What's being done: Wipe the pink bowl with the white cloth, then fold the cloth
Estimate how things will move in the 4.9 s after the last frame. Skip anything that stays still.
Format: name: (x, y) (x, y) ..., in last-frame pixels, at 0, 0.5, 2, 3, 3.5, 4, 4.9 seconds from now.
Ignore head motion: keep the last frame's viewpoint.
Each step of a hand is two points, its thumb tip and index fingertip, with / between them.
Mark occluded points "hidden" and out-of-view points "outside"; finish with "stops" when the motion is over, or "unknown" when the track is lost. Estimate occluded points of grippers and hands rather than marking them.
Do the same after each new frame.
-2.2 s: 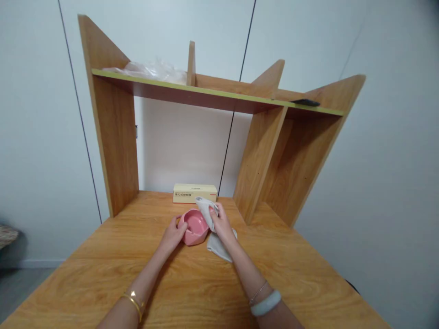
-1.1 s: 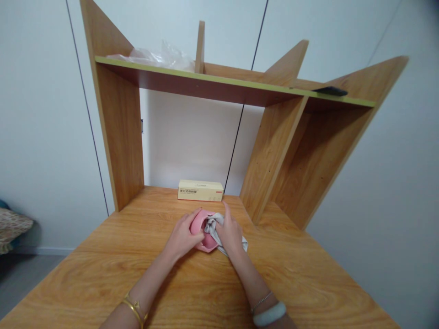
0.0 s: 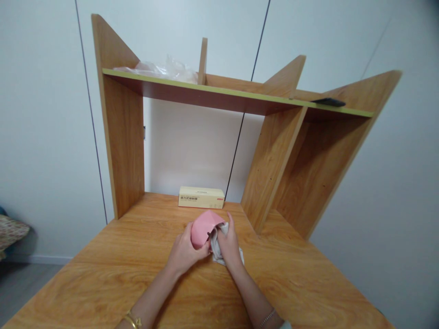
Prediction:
left hand: (208, 242)/(201, 226) (203, 238)/(192, 215) (203, 237)/(194, 219) (208, 240)/(197, 221) (207, 242)/(198, 222) (209, 241)/(199, 217) (198, 233)/(192, 220)

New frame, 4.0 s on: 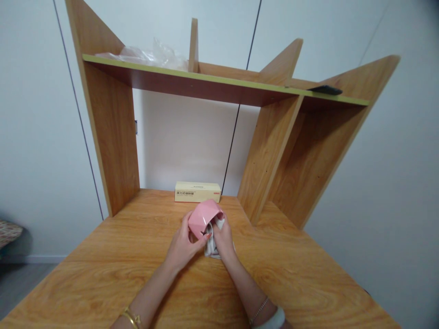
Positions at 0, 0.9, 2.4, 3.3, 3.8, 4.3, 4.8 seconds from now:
pink bowl: (204, 218) (195, 220) (170, 220) stops
white cloth: (213, 235) (209, 234) (206, 236) (209, 229) (212, 217) (208, 261) (209, 270)
left hand: (205, 235)/(194, 212) (194, 228)/(188, 215) (161, 215)/(163, 227) (158, 213)/(156, 208) (190, 222)/(192, 213) (191, 249)/(181, 256) (176, 256)/(176, 247)

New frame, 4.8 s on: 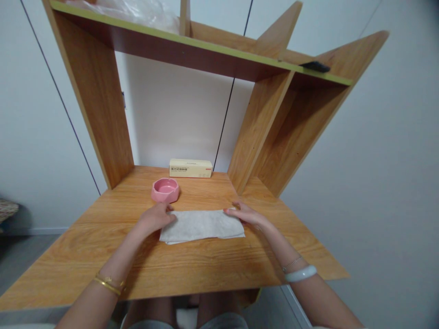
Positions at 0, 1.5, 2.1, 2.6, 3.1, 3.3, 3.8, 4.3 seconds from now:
white cloth: (201, 226) (184, 225) (159, 219) stops
left hand: (174, 217)/(173, 211) (169, 250)/(181, 239) (147, 239)/(154, 228) (166, 246)/(167, 231) (170, 241)/(173, 229) (199, 237)/(202, 234) (215, 223)/(213, 228) (213, 224)/(213, 229)
right hand: (225, 211)/(231, 203) (194, 220)/(198, 209) (174, 196)/(177, 188) (170, 190)/(170, 183) (183, 191)/(183, 189) (195, 195)/(193, 197) (197, 199)/(196, 198) (197, 200)/(196, 200)

